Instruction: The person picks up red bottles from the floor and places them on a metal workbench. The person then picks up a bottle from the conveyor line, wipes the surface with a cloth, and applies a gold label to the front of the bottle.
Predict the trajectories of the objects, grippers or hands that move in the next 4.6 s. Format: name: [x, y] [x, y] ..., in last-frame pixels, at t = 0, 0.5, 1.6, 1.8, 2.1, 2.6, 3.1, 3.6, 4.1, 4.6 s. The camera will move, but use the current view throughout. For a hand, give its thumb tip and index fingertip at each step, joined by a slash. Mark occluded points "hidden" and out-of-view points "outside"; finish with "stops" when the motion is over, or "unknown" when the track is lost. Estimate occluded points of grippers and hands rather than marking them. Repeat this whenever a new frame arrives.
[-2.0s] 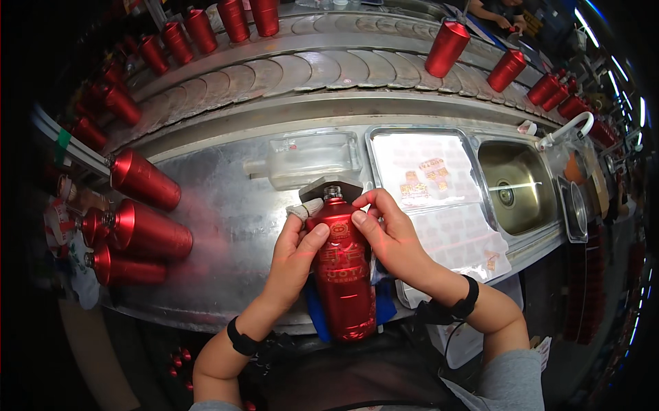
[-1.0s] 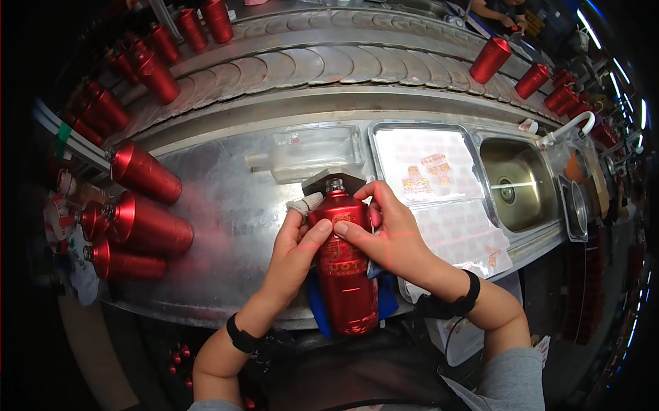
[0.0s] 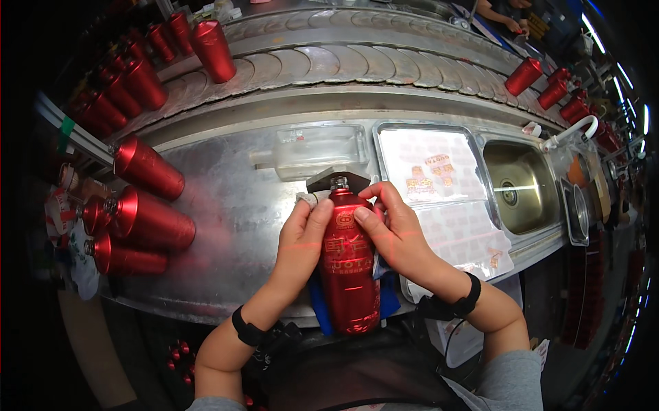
left hand: [331, 207]/[333, 195] [327, 214]/[327, 192] [338, 251]/[317, 208] [337, 250]/[318, 208] [335, 247]/[317, 206] [347, 226]/[318, 189] [326, 215]/[312, 189] [300, 230]/[286, 193] unknown
right hand: [355, 215]/[365, 200] [347, 218]/[364, 200] [363, 237]/[366, 195] [362, 238]/[366, 196] [358, 236]/[365, 195] [356, 238]/[365, 197] [366, 228]/[369, 199] [371, 227]/[365, 215] stops

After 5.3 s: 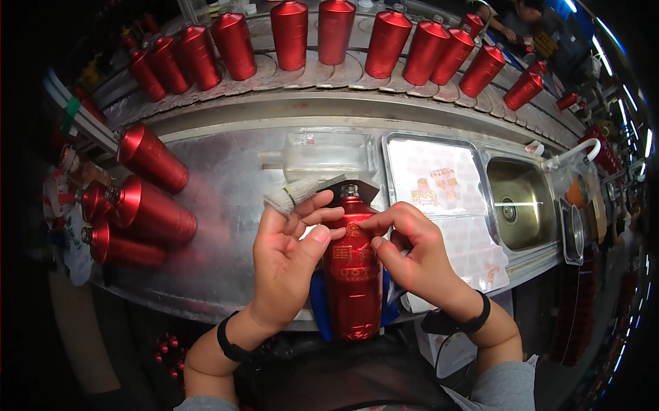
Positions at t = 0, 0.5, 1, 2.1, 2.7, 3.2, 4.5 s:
left hand: [324, 229]/[312, 183] [314, 223]/[305, 185] [345, 248]/[352, 207] [346, 229]/[342, 187] [334, 219]/[322, 191] [354, 230]/[336, 188] [351, 231]/[340, 192]
right hand: [379, 240]/[371, 225] [368, 231]/[375, 227] [368, 249]/[376, 241] [362, 231]/[368, 228] [372, 221]/[377, 210] [365, 231]/[376, 211] [370, 222]/[372, 209]

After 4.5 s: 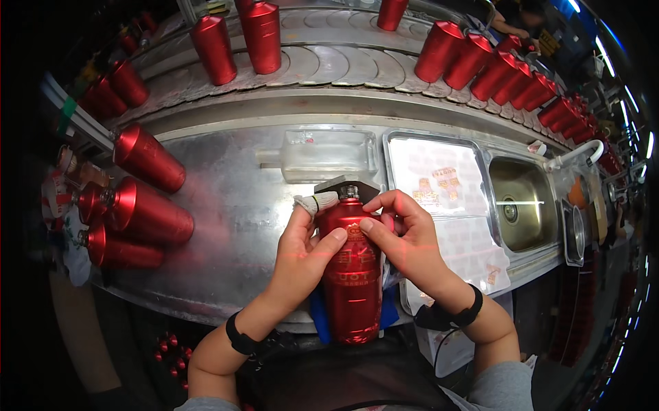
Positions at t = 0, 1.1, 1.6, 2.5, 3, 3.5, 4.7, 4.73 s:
gold label decal: [352, 255] [354, 252] [355, 254] [357, 253] [356, 253] [360, 253] [368, 251] [368, 251]
left hand: [344, 233]/[334, 193] [314, 244]/[308, 195] [318, 239]/[319, 189] [314, 233]/[318, 185] [308, 225]/[313, 183] [314, 213]/[322, 185] [358, 238]/[351, 215] [358, 237]/[350, 214]
right hand: [364, 224]/[365, 210] [373, 224]/[372, 212] [375, 228]/[373, 213] [376, 230]/[376, 216] [375, 231]/[375, 217] [377, 231]/[377, 217] [390, 219]/[390, 210] [389, 221]/[389, 212]

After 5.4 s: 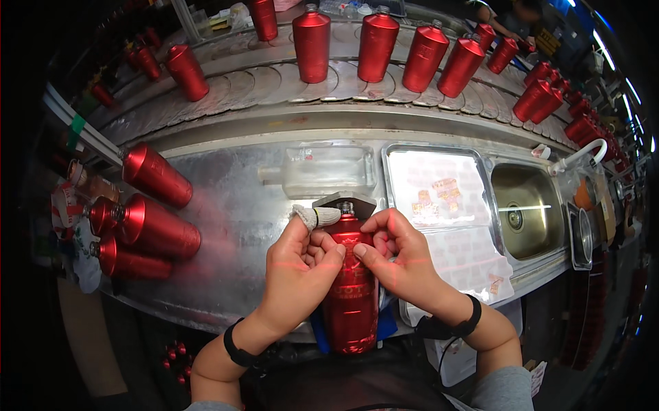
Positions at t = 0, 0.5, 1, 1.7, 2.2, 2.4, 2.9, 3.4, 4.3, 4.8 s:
left hand: [341, 249]/[335, 219] [342, 246]/[334, 224] [340, 246]/[332, 232] [342, 252]/[335, 215] [342, 240]/[337, 211] [346, 239]/[340, 211] [346, 238]/[340, 210] [352, 236]/[340, 211] [342, 246]/[334, 213] [328, 250]/[322, 219]
right hand: [358, 249]/[366, 232] [361, 242]/[367, 230] [360, 243]/[367, 229] [357, 242]/[366, 230] [359, 234]/[364, 228] [364, 230]/[364, 228] [363, 230]/[364, 227] [365, 230]/[364, 227] [354, 246]/[360, 224] [362, 258]/[368, 227]

